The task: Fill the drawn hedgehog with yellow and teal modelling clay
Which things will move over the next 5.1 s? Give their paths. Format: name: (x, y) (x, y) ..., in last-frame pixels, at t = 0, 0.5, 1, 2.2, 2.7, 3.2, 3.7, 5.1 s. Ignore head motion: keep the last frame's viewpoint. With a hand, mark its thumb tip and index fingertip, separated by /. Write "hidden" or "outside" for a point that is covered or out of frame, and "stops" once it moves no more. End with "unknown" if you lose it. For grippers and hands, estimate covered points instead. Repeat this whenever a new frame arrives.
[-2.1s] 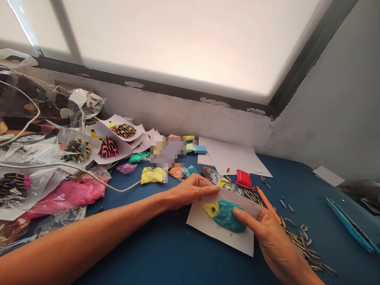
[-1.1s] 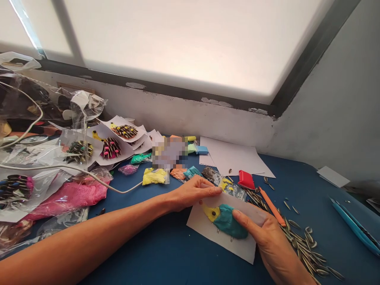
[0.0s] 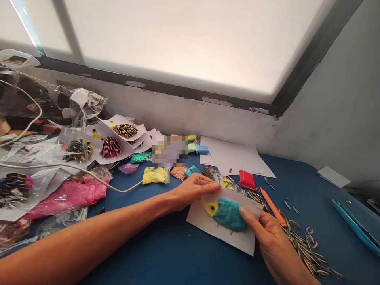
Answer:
white paper card with yellow and teal clay hedgehog: (224, 216) (224, 210) (224, 213) (224, 210) (224, 210) (219, 228) (216, 238) (216, 238)
left hand: (225, 186)/(218, 199) (225, 180)/(215, 192) (225, 183)/(214, 196) (224, 180)/(216, 192) (225, 181)/(215, 193) (216, 197)/(218, 200) (212, 211)/(212, 212) (212, 209)/(209, 210)
right hand: (239, 206)/(226, 202) (240, 209)/(231, 199) (239, 208)/(229, 199) (238, 215)/(228, 203) (236, 215)/(228, 207) (233, 231)/(237, 235) (247, 237)/(239, 234) (222, 258)/(215, 238)

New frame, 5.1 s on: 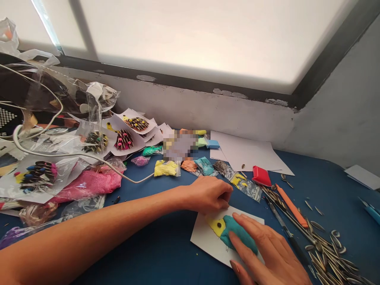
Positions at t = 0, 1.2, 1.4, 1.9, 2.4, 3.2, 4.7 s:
left hand: (224, 205)/(222, 206) (222, 202)/(222, 203) (223, 201)/(222, 202) (232, 200)/(236, 207) (225, 250)/(242, 216) (225, 249)/(241, 215) (226, 250)/(244, 215)
right hand: (237, 254)/(229, 234) (242, 257)/(233, 235) (252, 245)/(246, 226) (242, 253)/(235, 230) (247, 250)/(240, 224) (257, 232)/(247, 215) (236, 261)/(231, 230)

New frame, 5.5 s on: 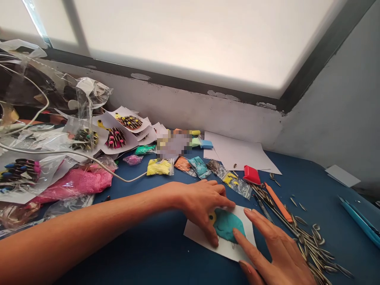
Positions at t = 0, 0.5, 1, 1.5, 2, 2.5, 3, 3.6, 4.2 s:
left hand: (216, 249)/(236, 211) (216, 248)/(235, 212) (216, 247)/(237, 211) (216, 248)/(236, 213) (219, 249)/(235, 214) (219, 250)/(234, 214) (208, 241)/(232, 207) (204, 234)/(232, 208) (206, 238)/(232, 208)
right hand: (240, 259)/(232, 230) (235, 260)/(228, 231) (238, 259)/(233, 229) (234, 249)/(232, 219) (236, 246)/(233, 216) (235, 244)/(231, 215) (232, 244)/(230, 215) (224, 265)/(219, 229) (230, 268)/(225, 231)

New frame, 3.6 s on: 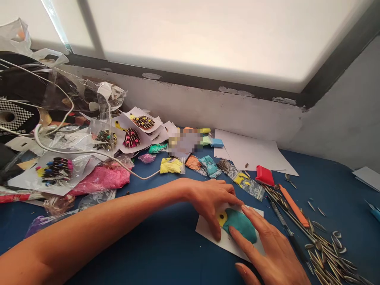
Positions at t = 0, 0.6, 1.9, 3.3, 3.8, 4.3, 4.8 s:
white paper card with yellow and teal clay hedgehog: (234, 227) (234, 227) (234, 227) (234, 227) (243, 205) (242, 208) (241, 210)
left hand: (215, 233)/(243, 209) (216, 237)/(243, 209) (237, 253)/(249, 215) (219, 189)/(230, 189) (235, 176)/(233, 188) (236, 177)/(235, 188) (238, 179)/(237, 190)
right hand: (235, 263)/(230, 229) (240, 266)/(236, 232) (250, 254)/(248, 223) (263, 216)/(258, 218) (282, 198)/(269, 200) (266, 207)/(253, 198) (263, 204)/(250, 196)

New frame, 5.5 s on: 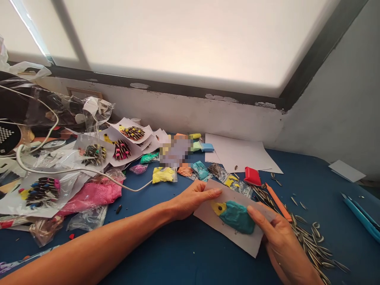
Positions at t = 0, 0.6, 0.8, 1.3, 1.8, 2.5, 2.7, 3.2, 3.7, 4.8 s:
white paper card with yellow and teal clay hedgehog: (233, 217) (230, 218) (231, 218) (230, 220) (234, 229) (225, 230) stops
left hand: (227, 190)/(226, 202) (226, 190)/(227, 203) (226, 189)/(226, 202) (226, 190)/(224, 203) (224, 205)/(218, 207) (205, 202)/(209, 204) (206, 201)/(209, 203) (222, 241)/(227, 211) (218, 249)/(227, 217) (218, 248)/(228, 215)
right hand: (247, 202)/(236, 198) (243, 206)/(232, 199) (240, 208)/(232, 197) (238, 212)/(231, 203) (249, 206)/(244, 211) (229, 233)/(223, 217) (226, 236)/(220, 218) (232, 235)/(224, 220) (229, 234)/(223, 219) (225, 236)/(221, 216)

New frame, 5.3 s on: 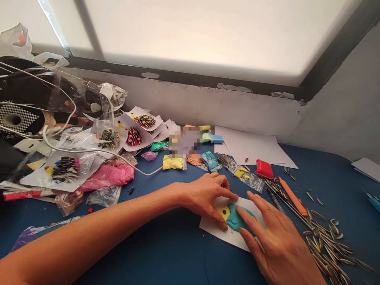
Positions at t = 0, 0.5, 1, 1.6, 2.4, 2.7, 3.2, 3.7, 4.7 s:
left hand: (230, 234)/(239, 205) (229, 234)/(238, 205) (227, 234)/(237, 205) (227, 233)/(239, 203) (225, 233)/(239, 202) (225, 233)/(239, 202) (225, 232)/(239, 203) (226, 233)/(239, 203) (234, 206)/(241, 194)
right hand: (243, 227)/(239, 210) (242, 230)/(236, 212) (237, 237)/(230, 218) (239, 243)/(233, 220) (240, 244)/(234, 224) (237, 248)/(232, 226) (241, 244)/(238, 220) (239, 244)/(239, 215) (282, 221)/(276, 213)

